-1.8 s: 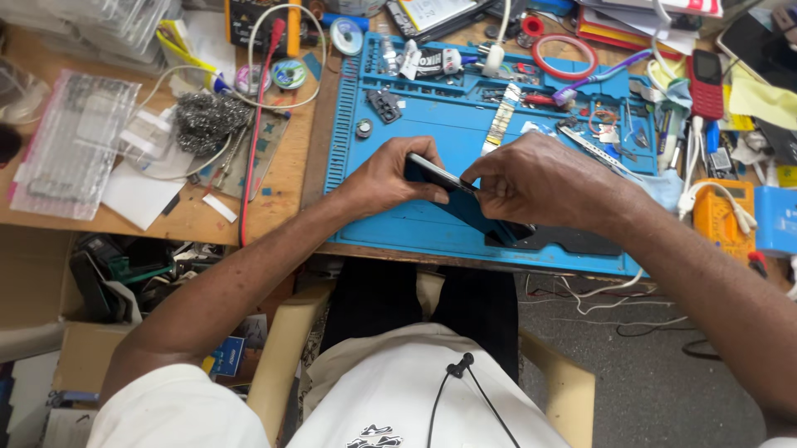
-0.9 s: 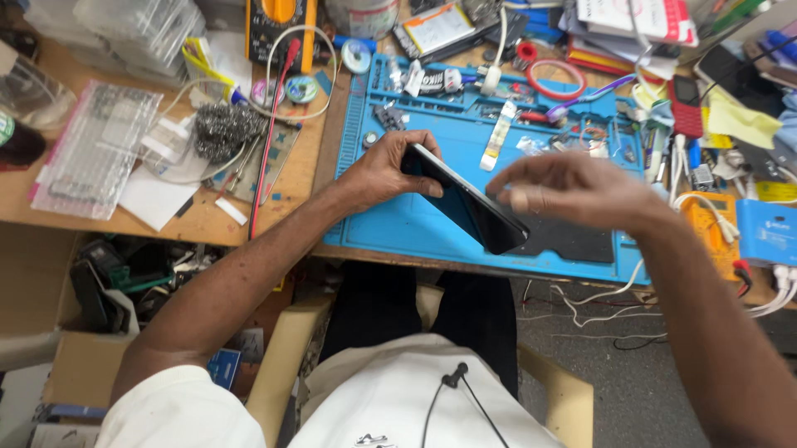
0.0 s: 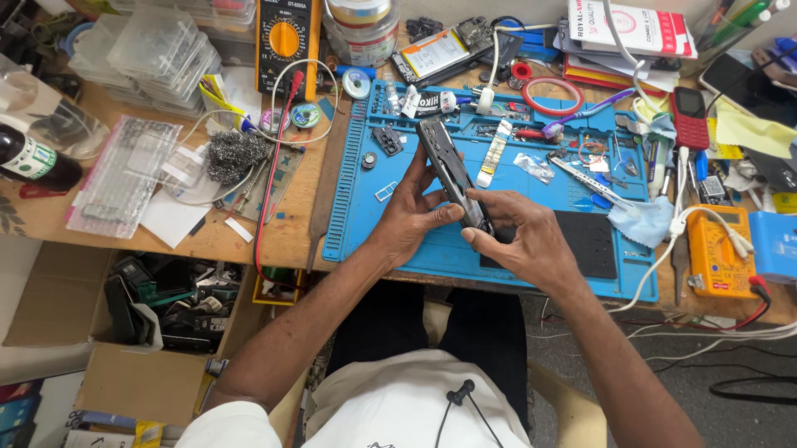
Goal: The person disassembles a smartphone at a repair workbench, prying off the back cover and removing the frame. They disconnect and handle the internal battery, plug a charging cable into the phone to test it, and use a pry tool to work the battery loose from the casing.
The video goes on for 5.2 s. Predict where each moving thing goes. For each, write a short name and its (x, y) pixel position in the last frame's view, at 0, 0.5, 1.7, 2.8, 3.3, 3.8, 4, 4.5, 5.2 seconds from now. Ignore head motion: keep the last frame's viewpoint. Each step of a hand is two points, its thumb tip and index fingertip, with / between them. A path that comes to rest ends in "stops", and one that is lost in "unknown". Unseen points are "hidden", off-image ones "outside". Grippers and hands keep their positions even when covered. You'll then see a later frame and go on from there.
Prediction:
smartphone body with white battery: (450, 178) (465, 177) (473, 175) (431, 188) (422, 187) (423, 189) (422, 192) (416, 192) (428, 190)
black phone back frame: (457, 177) (477, 178) hidden (431, 186) (422, 185) (423, 187) (423, 189) (421, 190) (431, 188)
left hand: (461, 216)/(431, 136) (483, 212)/(453, 112) (480, 224)/(471, 121) (386, 173)/(447, 155) (381, 180)/(431, 156) (381, 184)/(428, 156) (388, 191)/(427, 158) (421, 221)/(400, 152) (445, 224)/(405, 146)
right hand: (466, 234)/(471, 190) (492, 176)/(499, 116) (513, 158)/(518, 114) (441, 242)/(470, 195) (413, 259)/(447, 200) (421, 261)/(431, 210) (425, 264)/(433, 210) (436, 258)/(431, 222) (454, 252)/(446, 194)

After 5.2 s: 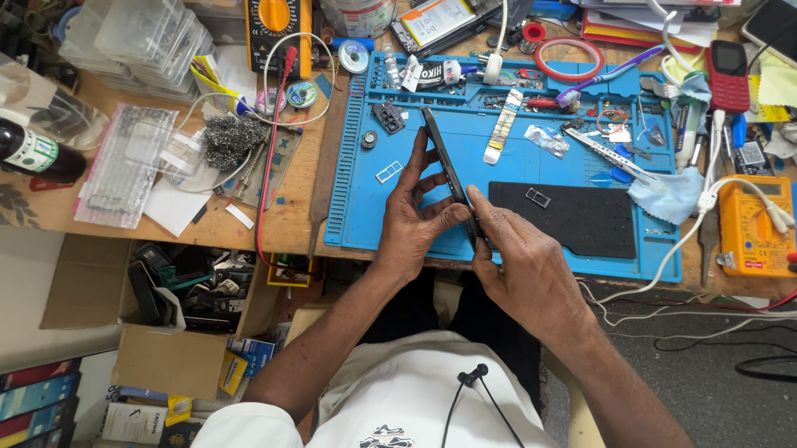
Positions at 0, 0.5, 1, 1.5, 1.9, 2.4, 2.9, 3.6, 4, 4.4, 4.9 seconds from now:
smartphone body with white battery: (452, 179) (446, 178) (445, 181) (446, 179) (468, 179) (472, 181) (470, 182) (457, 179) (448, 181) (445, 165) (432, 175)
black phone back frame: (456, 177) (458, 172) (456, 179) (458, 177) (490, 183) (501, 194) (485, 185) (476, 190) (470, 191) (480, 175) (587, 130)
left hand: (473, 216)/(424, 131) (468, 213)/(422, 130) (457, 213)/(430, 138) (462, 213)/(430, 131) (488, 222)/(460, 122) (496, 223)/(474, 125) (490, 224)/(470, 128) (462, 217)/(453, 130) (438, 159)/(453, 127) (427, 155)/(451, 117) (413, 155)/(447, 125)
right hand: (483, 245)/(474, 184) (488, 232)/(485, 165) (453, 234)/(466, 176) (468, 222)/(476, 165) (502, 153)/(493, 90) (506, 144)/(500, 100) (502, 128)/(495, 97) (463, 126)/(463, 94) (445, 143)/(449, 104) (466, 138)/(455, 84) (613, 39)/(565, 51)

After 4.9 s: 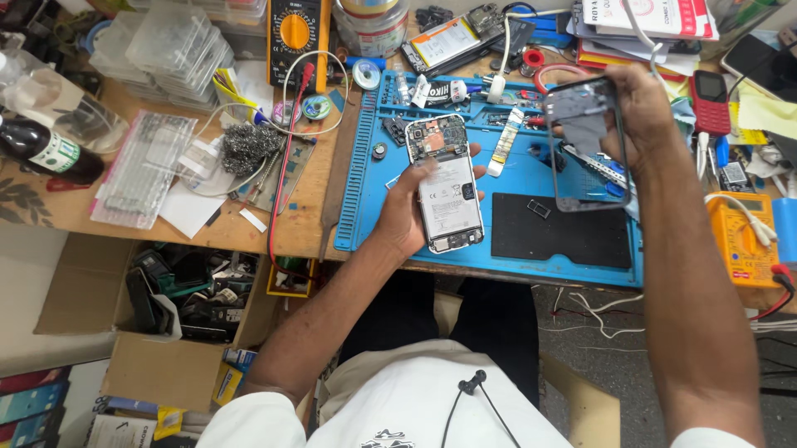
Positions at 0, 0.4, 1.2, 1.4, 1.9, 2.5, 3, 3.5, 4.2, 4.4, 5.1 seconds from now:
smartphone body with white battery: (445, 183) (446, 190) (435, 185) (433, 184) (437, 187) (444, 196) (442, 196) (437, 195) (436, 197) stops
black phone back frame: (587, 144) (592, 172) (581, 165) stops
left hand: (427, 163)/(458, 137) (422, 183)/(453, 140) (357, 167)/(433, 141) (357, 165)/(431, 140) (359, 161)/(435, 137) (392, 165)/(440, 156) (392, 162)/(445, 151) (384, 162)/(438, 141) (378, 158)/(426, 131) stops
right hand: (610, 63)/(565, 73) (608, 100)/(619, 80) (434, 222)/(429, 194) (422, 232)/(419, 195) (469, 206)/(464, 187) (464, 175)/(456, 143) (472, 165)/(474, 140) (464, 203)/(463, 176) (460, 212)/(469, 191) (465, 199)/(473, 198) (465, 202)/(471, 203)

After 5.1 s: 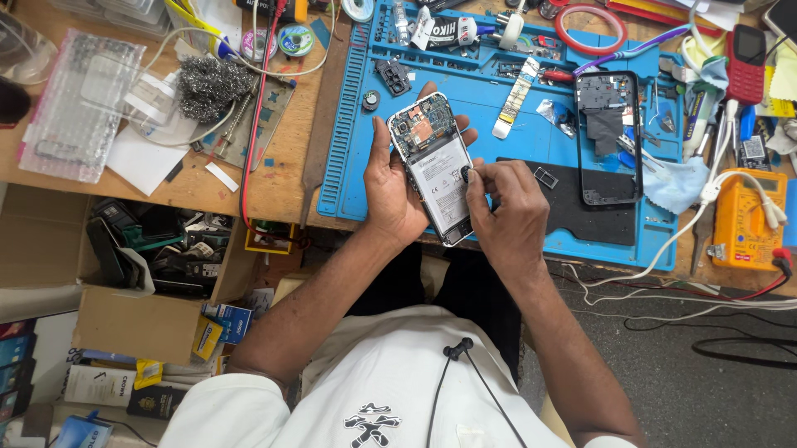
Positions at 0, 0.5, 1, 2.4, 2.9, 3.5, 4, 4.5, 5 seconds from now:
right hand: (473, 172)/(480, 174) (482, 164)/(482, 169) (475, 189)/(484, 179) (474, 156)/(478, 163) (483, 170)/(484, 166) (484, 182)/(486, 186) (500, 190)/(499, 179) (472, 237)/(478, 216) (484, 220)/(491, 204)

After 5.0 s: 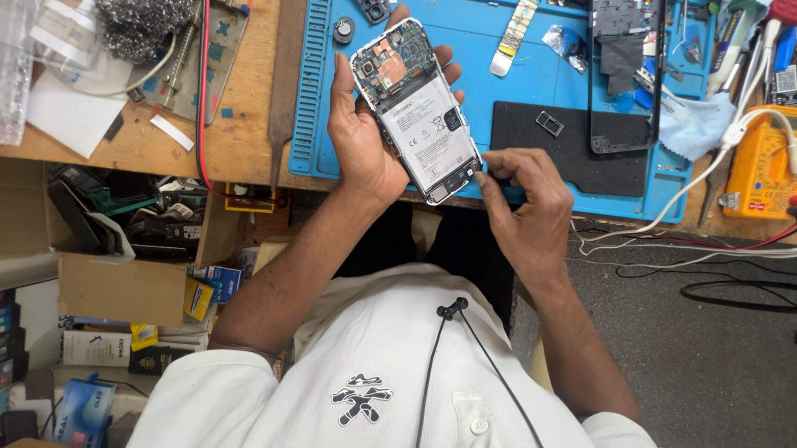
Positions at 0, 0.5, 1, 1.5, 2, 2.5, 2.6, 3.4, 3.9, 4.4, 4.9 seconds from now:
smartphone body with white battery: (416, 111) (417, 110) (498, 48) (421, 54) (461, 93) (499, 84) (503, 93) (469, 124) (458, 129) stops
left hand: (332, 59)/(401, 21) (337, 53)/(406, 16) (416, 61)/(460, 50) (406, 141)/(414, 116) (440, 170)/(444, 132) (462, 161)/(461, 152) (473, 160)/(476, 145) (356, 80)/(351, 47) (395, 55)/(393, 3) outside outside
right hand: (479, 175)/(487, 156) (463, 167)/(475, 140) (502, 139)/(503, 119) (564, 135)/(573, 114) (527, 155)/(535, 119) (491, 168)/(491, 144) (499, 169)/(497, 143) (488, 180)/(528, 108) (474, 181)/(522, 121) (467, 185)/(506, 129) (467, 188)/(495, 140)

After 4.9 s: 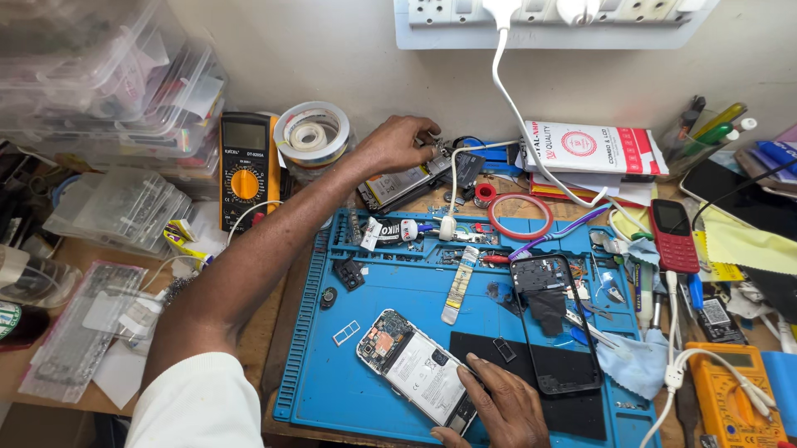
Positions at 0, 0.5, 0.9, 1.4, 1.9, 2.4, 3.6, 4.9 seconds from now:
left hand: (434, 154)/(435, 133) (437, 149)/(432, 133) (430, 165)/(445, 147) (419, 123)/(435, 110) (431, 168)/(446, 152) (386, 373)/(390, 331) (335, 393)/(325, 355) (337, 390)/(327, 352)
right hand: (440, 426)/(463, 373) (446, 428)/(468, 375) (446, 421)/(470, 371) (444, 422)/(468, 372) (434, 434)/(463, 379) (523, 388)/(581, 340) (557, 331)/(551, 310) (538, 330)/(558, 305)

